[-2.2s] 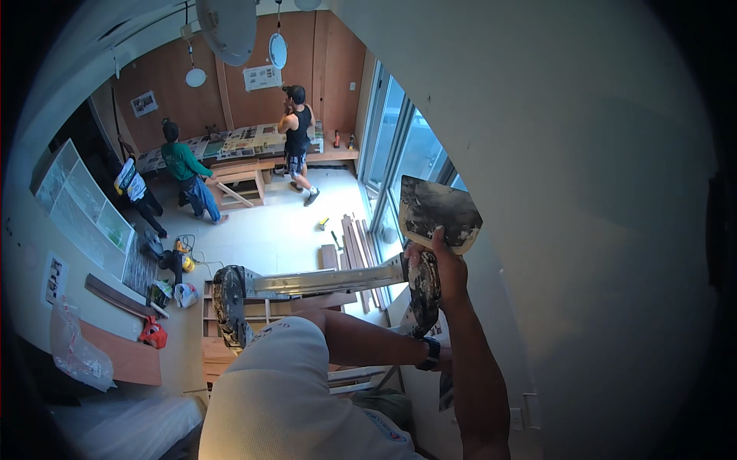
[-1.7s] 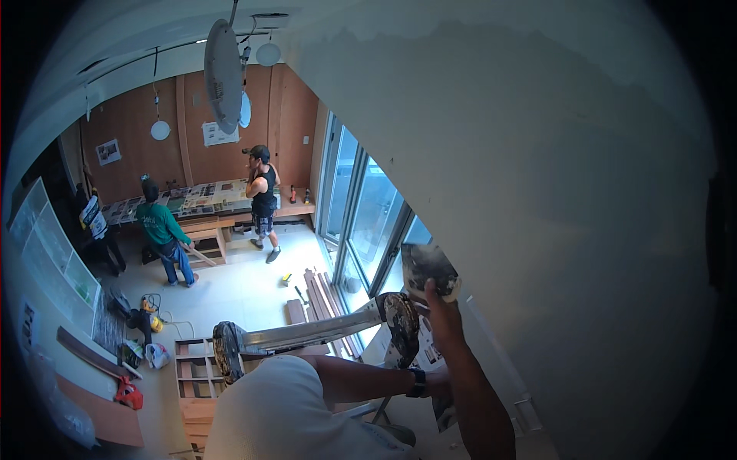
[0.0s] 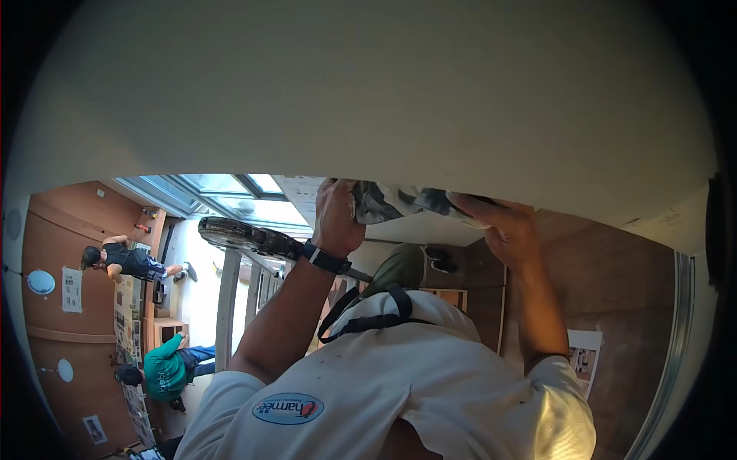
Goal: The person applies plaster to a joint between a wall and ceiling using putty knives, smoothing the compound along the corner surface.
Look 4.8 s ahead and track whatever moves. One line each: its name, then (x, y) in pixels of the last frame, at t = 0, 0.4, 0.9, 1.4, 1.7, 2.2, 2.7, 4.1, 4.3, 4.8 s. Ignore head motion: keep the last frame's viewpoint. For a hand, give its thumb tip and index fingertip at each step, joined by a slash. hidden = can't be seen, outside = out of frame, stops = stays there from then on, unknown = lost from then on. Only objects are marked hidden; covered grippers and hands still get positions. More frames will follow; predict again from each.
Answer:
putty knife with cream grip: (447, 205) (431, 172) (426, 164) (433, 178) (431, 151) (436, 145) (439, 137) (409, 131) (416, 137) (382, 133)
putty knife with dark grip: (380, 201) (383, 179) (370, 159) (374, 151) (392, 148) (383, 154) (371, 145) (366, 139) (354, 132) (359, 131)
left hand: (367, 180)/(369, 170) (364, 158)/(362, 150) (355, 137)/(363, 137) (353, 128)/(361, 128) (394, 140)/(400, 148) (357, 130)/(371, 128) (348, 121)/(361, 118) (347, 109)/(361, 122) (325, 104)/(343, 106) (337, 115)/(353, 113)
right hand: (486, 215)/(459, 200) (448, 193)/(421, 183) (441, 193)/(417, 189) (451, 158)/(447, 140) (454, 123)/(452, 109) (437, 160)/(436, 134) (467, 164)/(442, 141) (420, 158)/(389, 149) (443, 158)/(413, 149) (403, 156)/(376, 120)

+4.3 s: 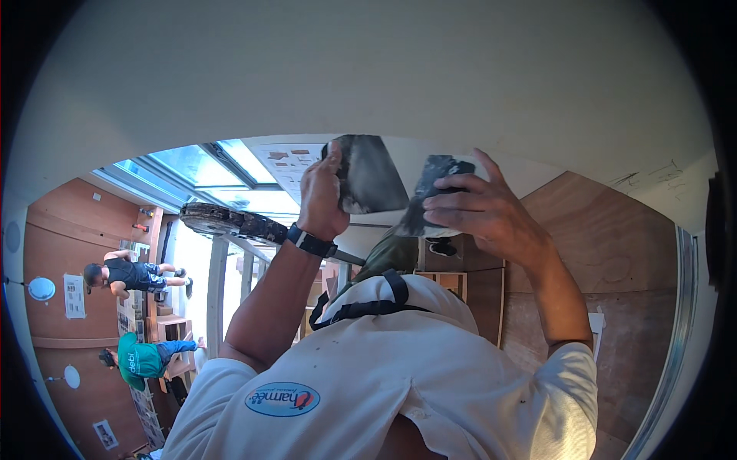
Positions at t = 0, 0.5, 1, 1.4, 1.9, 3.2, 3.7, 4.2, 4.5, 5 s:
putty knife with cream grip: (438, 193) (404, 193) (426, 167) (458, 165) (452, 150) (417, 163) (445, 157) (462, 164) (469, 206) hidden
putty knife with dark grip: (366, 175) (370, 172) (378, 170) (375, 164) (387, 170) (379, 161) (377, 158) (367, 144) (371, 143) (393, 117)
left hand: (333, 144)/(352, 144) (346, 154)/(363, 150) (349, 149)/(364, 148) (339, 135)/(358, 130) (356, 134)/(370, 137) (355, 138)/(372, 138) (364, 126)/(379, 132) (345, 117)/(356, 124) (348, 124)/(358, 130) (375, 97)/(388, 103)
right hand: (463, 214)/(435, 210) (423, 214)/(400, 183) (458, 202)/(433, 175) (484, 183)/(475, 157) (479, 132)/(472, 127) (442, 194)/(425, 167) (468, 186)/(439, 185) (475, 181)/(468, 156) (482, 222)/(485, 183) unknown

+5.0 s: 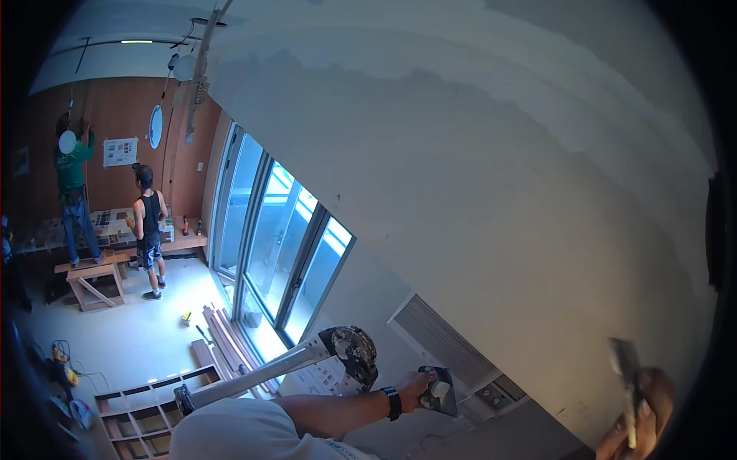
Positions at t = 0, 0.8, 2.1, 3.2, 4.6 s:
putty knife with cream grip: (626, 385) (374, 96) (455, 66) (440, 138) (477, 70)
putty knife with dark grip: (436, 391) (453, 390) stops
left hand: (438, 373)/(440, 381) (456, 377)/(458, 383) (455, 377)/(454, 381) (456, 370)/(458, 378) (457, 374)/(458, 376)
right hand: (620, 412)/(647, 393) (378, 146)/(332, 112) (444, 98)/(427, 71) (431, 169)/(413, 138) (466, 97)/(452, 72)

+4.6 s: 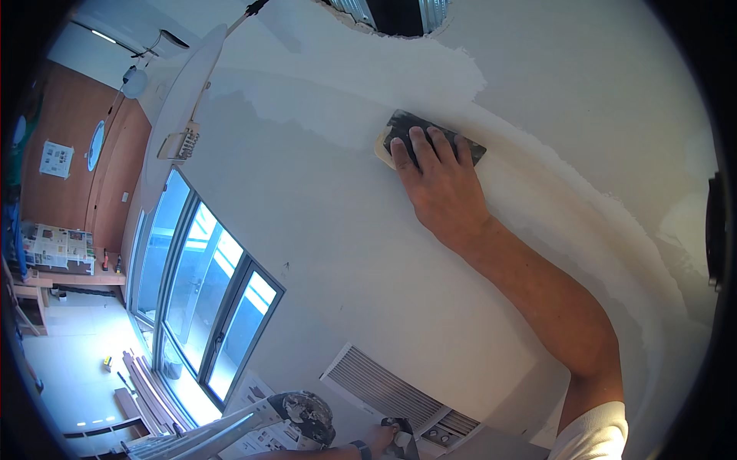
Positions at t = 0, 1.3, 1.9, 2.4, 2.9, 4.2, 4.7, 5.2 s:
putty knife with cream grip: (430, 141) (429, 145) (421, 142) (404, 148) (395, 142) (379, 208) (387, 201) (401, 131)
right hand: (414, 170)/(403, 141) (419, 170)/(409, 144) (410, 167)/(402, 141) (399, 173)/(384, 145) (386, 168)/(375, 147) (373, 242)/(365, 205) (381, 225)/(372, 198) (393, 153)/(387, 127)

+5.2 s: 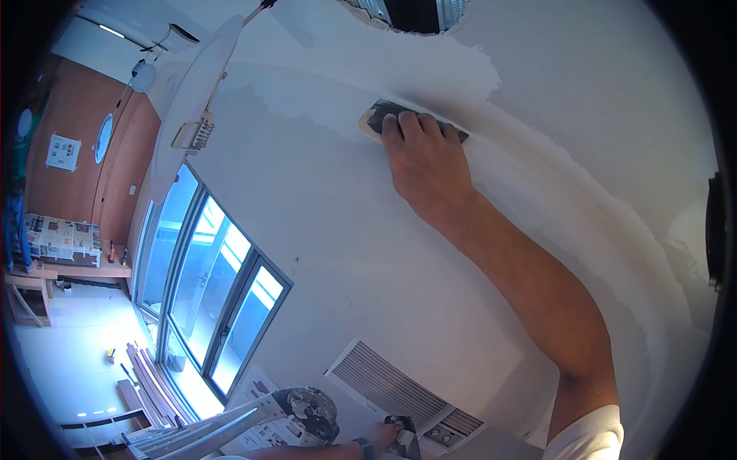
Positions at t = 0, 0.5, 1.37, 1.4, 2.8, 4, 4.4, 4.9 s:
putty knife with cream grip: (411, 125) (362, 207) (409, 193) (424, 180) (420, 230) (506, 200) (509, 230) (470, 276)
right hand: (404, 147)/(397, 121) (354, 234)/(348, 205) (428, 231)/(414, 202) (445, 218)/(429, 188) (418, 259)/(411, 222) (497, 235)/(491, 200) (507, 264)/(501, 225) (471, 299)/(469, 259)

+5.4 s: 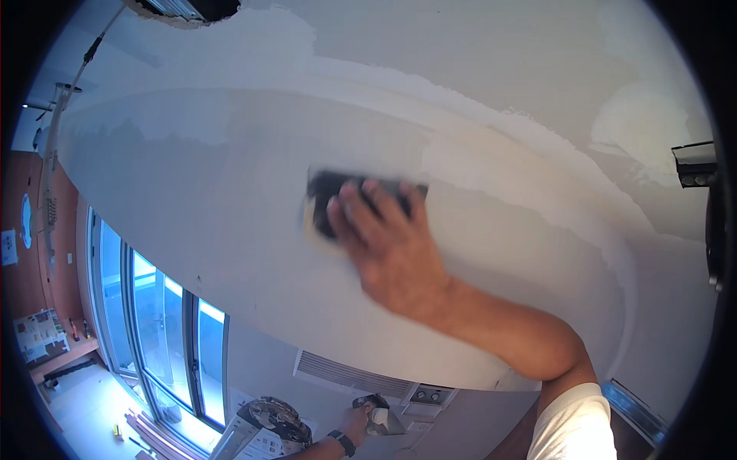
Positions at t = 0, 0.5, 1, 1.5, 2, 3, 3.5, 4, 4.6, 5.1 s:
putty knife with cream grip: (363, 207) (387, 144) (345, 214) (344, 192) (401, 148) (523, 449) (442, 447) (458, 443) (496, 458) (539, 291)
putty knife with dark grip: (379, 415) (380, 414) (381, 414) (381, 415) (380, 414) (399, 421) (395, 439) (394, 417) (393, 426) (380, 424)
left hand: (371, 403)/(376, 404) (369, 403)/(375, 404) (372, 402)/(374, 406) (371, 404)/(374, 406) (371, 403)/(375, 404) (393, 399)/(399, 403) (398, 411)/(404, 418) (385, 395)/(391, 397) (384, 406)/(391, 408) (373, 411)/(377, 412)
right hand: (366, 247)/(345, 209) (385, 177)/(369, 140) (363, 248)/(338, 210) (352, 228)/(326, 191) (416, 172)/(388, 134) (540, 450)/(538, 431) (467, 456)/(445, 448) (465, 446)/(456, 436) outside/(508, 443) (535, 358)/(541, 323)

